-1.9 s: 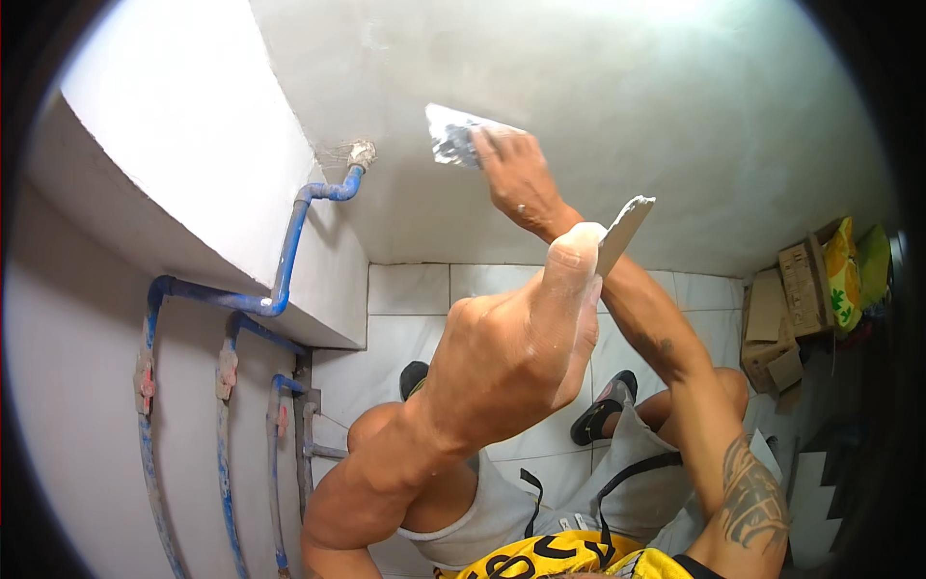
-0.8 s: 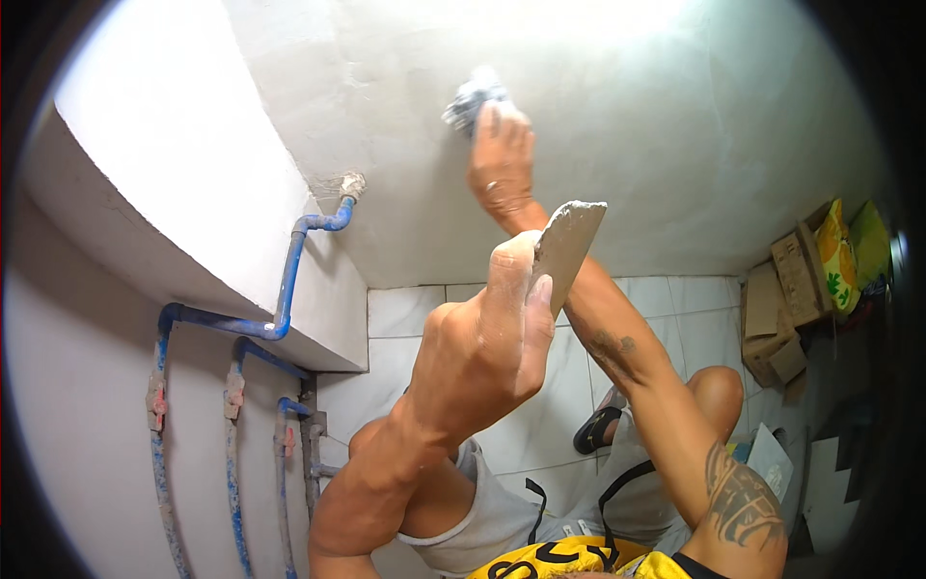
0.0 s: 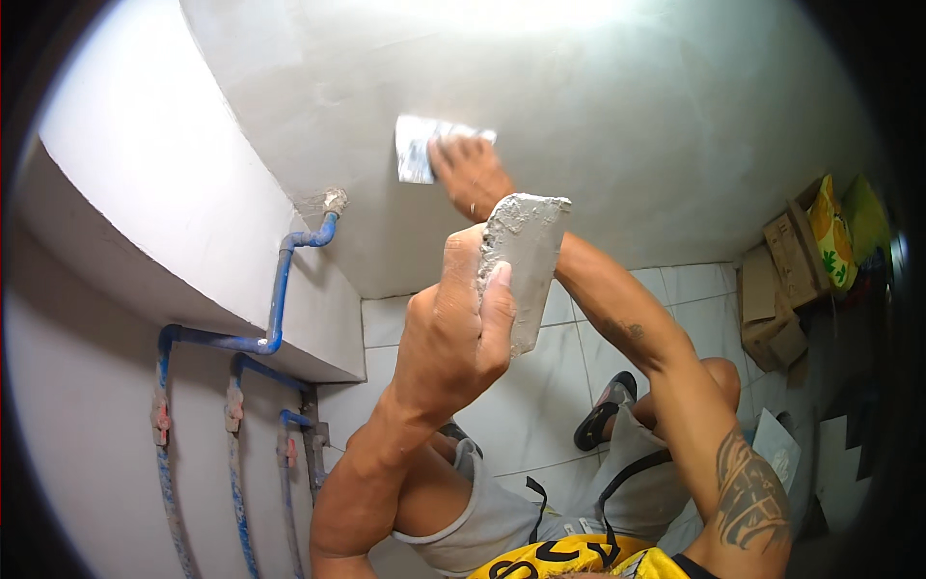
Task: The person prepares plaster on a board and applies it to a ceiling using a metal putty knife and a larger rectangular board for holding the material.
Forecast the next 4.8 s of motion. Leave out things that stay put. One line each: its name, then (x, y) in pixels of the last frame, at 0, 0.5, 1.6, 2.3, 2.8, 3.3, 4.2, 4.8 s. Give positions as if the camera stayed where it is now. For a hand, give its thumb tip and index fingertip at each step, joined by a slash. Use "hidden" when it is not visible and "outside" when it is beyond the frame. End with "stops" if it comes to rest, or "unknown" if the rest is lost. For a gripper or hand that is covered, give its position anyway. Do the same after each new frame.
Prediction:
dark metal putty scraper: (431, 148) (578, 154) (662, 226) (654, 229) (653, 215) (649, 236) (664, 226) (681, 230)
white plaster-coated rectangular scraper: (524, 268) (483, 267) (524, 184) (607, 158) (570, 207) (545, 169) (680, 195) (669, 228)
left hand: (502, 275)/(492, 229) (446, 238)/(459, 232) (489, 165)/(498, 159) (594, 180)/(570, 147) (546, 182)/(558, 187) (510, 153)/(503, 137) (646, 229)/(655, 197) (641, 265)/(677, 231)
right hand: (461, 162)/(449, 130) (597, 155)/(577, 151) (677, 254)/(665, 233) (666, 237)/(654, 243) (670, 235)/(671, 203) (666, 244)/(653, 245) (669, 254)/(674, 232) (684, 244)/(690, 225)

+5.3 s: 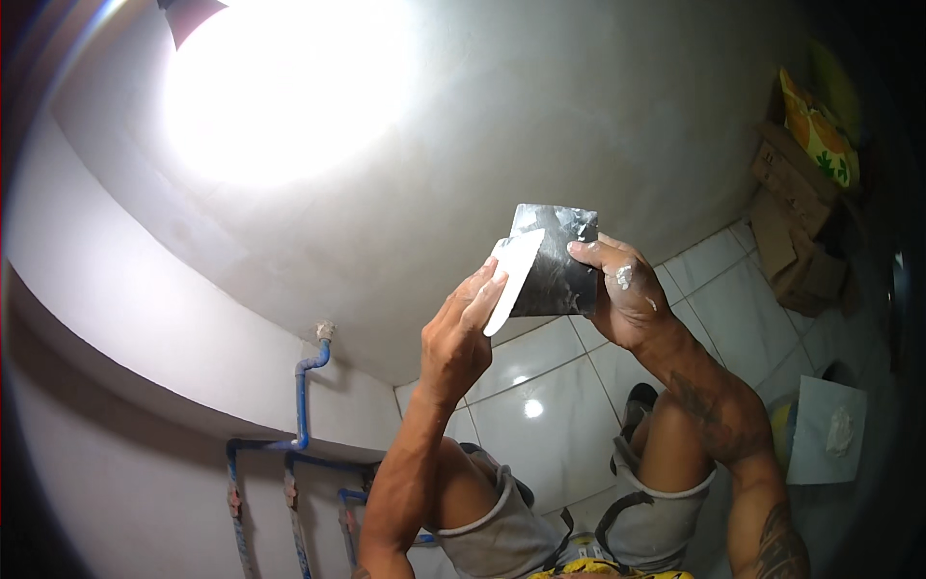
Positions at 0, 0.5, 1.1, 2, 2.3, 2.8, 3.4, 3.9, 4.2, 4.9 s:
dark metal putty scraper: (554, 261) (552, 258) (568, 229) (444, 48) (446, 113) (426, 121) (461, 106) (442, 42) (436, 44) (504, 49)
white plaster-coated rectangular scraper: (511, 278) (503, 272) (498, 267) (563, 331) (557, 333) stops
left hand: (484, 303)/(501, 281) (478, 297)/(493, 272) (465, 302)/(482, 268) (515, 361)/(544, 333) (511, 359)/(538, 333) (509, 358)/(533, 334) (507, 362)/(530, 337) (507, 358)/(529, 336) (504, 362)/(528, 337) (513, 355)/(533, 335)
right hand: (576, 244)/(558, 241) (575, 241)/(553, 237) (597, 217)/(572, 208) (455, 67)/(444, 44) (465, 122)/(450, 101) (456, 115)/(435, 92) (484, 113)/(460, 93) (443, 82)/(441, 57) (456, 57)/(430, 39) (506, 72)/(499, 54)

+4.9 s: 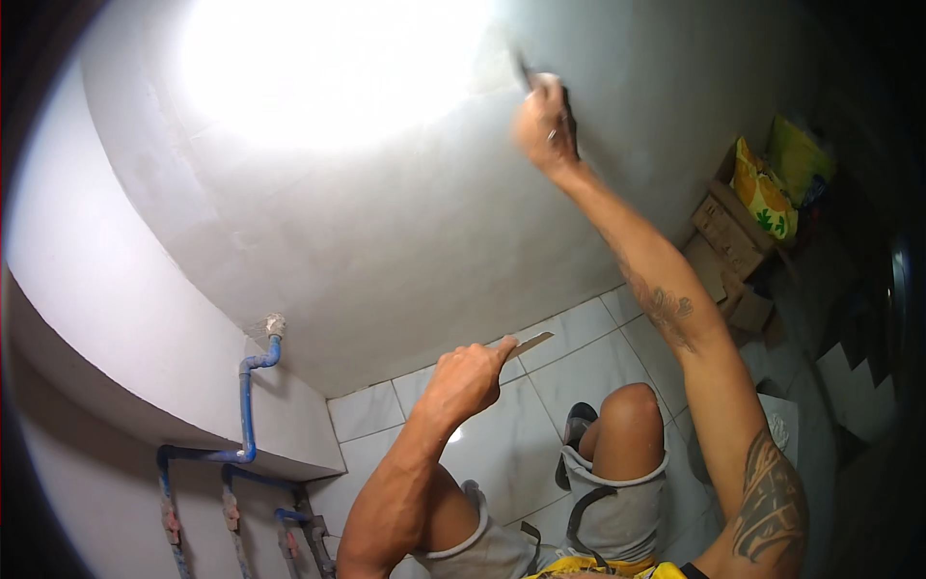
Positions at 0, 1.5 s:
dark metal putty scraper: (530, 78) (785, 427)
white plaster-coated rectangular scraper: (527, 345) (519, 299)
left hand: (490, 361)/(508, 343) (512, 277)/(513, 280)
right hand: (525, 98)/(523, 81) (782, 446)/(787, 430)

